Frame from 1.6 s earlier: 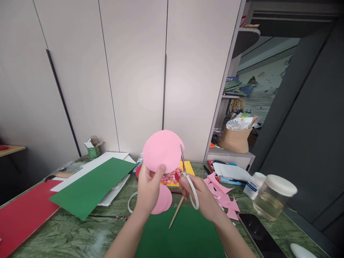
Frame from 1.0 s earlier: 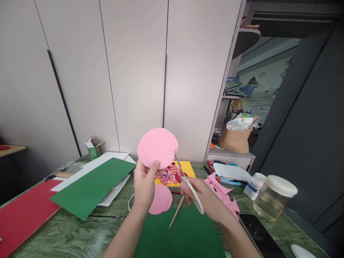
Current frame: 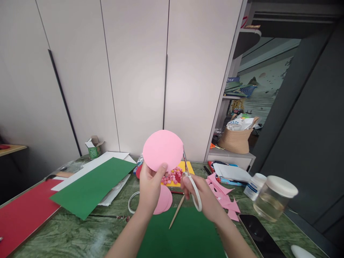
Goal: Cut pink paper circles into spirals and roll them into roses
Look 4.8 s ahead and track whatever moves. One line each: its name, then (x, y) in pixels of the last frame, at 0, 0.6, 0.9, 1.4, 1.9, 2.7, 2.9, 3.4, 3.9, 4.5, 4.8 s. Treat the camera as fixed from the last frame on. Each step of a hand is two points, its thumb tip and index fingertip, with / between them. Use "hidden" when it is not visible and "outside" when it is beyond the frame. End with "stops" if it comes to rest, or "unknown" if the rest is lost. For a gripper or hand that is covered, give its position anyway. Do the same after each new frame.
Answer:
white-handled scissors: (188, 176) (189, 175) (189, 175) (189, 174) (189, 174) (189, 174) (189, 174) (189, 173) (190, 173) (193, 169) (195, 167)
right hand: (182, 177)/(183, 192) (184, 176)/(183, 191) (183, 175)/(183, 191) (183, 176)/(184, 191) (183, 175)/(185, 191) (184, 175)/(185, 191) (183, 175)/(185, 191) (183, 176)/(187, 191) (184, 176)/(192, 189) (191, 173)/(196, 182) (192, 170)/(198, 178)

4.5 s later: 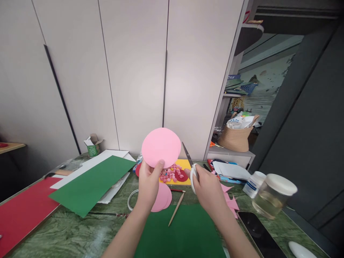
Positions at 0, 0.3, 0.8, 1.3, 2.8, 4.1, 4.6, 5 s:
large pink paper circle: (161, 148) (159, 147) (154, 144) (155, 144) (164, 151) stops
white-handled scissors: (192, 167) (195, 166) (206, 194) (208, 193) (191, 178) stops
left hand: (163, 160)/(158, 150) (162, 159)/(157, 150) (157, 156)/(151, 147) (158, 158)/(154, 150) (165, 158)/(165, 157) (164, 160)/(162, 157) (162, 158)/(159, 153) (163, 159)/(159, 153)
right hand: (190, 171)/(195, 180) (191, 168)/(198, 176) (206, 184)/(202, 196) (208, 187)/(204, 194) (186, 182)/(193, 202) (185, 181)/(192, 197) (184, 181)/(193, 198) (185, 180)/(188, 196)

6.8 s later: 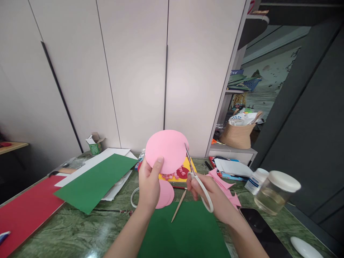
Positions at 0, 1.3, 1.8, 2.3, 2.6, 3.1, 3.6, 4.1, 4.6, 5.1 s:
left hand: (161, 156)/(157, 145) (157, 155)/(154, 146) (161, 156)/(158, 147) (159, 156)/(157, 147) (157, 155)/(155, 146) (156, 155)/(153, 145) (158, 155)/(154, 145) (156, 155)/(153, 145) (153, 153)/(150, 145) (170, 160)/(164, 154)
right hand: (189, 181)/(200, 194) (188, 181)/(195, 196) (189, 178)/(196, 195) (189, 179)/(196, 194) (188, 179)/(193, 195) (187, 180)/(193, 194) (189, 179)/(196, 192) (188, 182)/(197, 194) (187, 184)/(193, 195) (185, 180)/(192, 194)

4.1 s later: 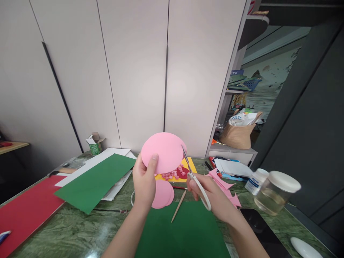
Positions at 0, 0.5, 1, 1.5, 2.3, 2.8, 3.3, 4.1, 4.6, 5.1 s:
left hand: (156, 155)/(152, 145) (152, 153)/(149, 145) (169, 160)/(163, 154) (169, 161)/(163, 159) (166, 160)/(160, 155) (164, 159)/(160, 155) (167, 160)/(164, 157) (163, 158)/(159, 153) (165, 159)/(162, 155) (164, 159)/(162, 155)

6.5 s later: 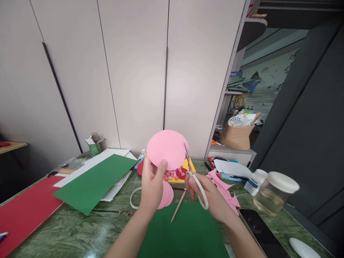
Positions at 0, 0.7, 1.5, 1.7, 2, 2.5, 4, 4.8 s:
left hand: (165, 159)/(160, 149) (161, 159)/(158, 149) (162, 159)/(158, 148) (161, 158)/(159, 151) (158, 157)/(158, 153) (164, 159)/(158, 149) stops

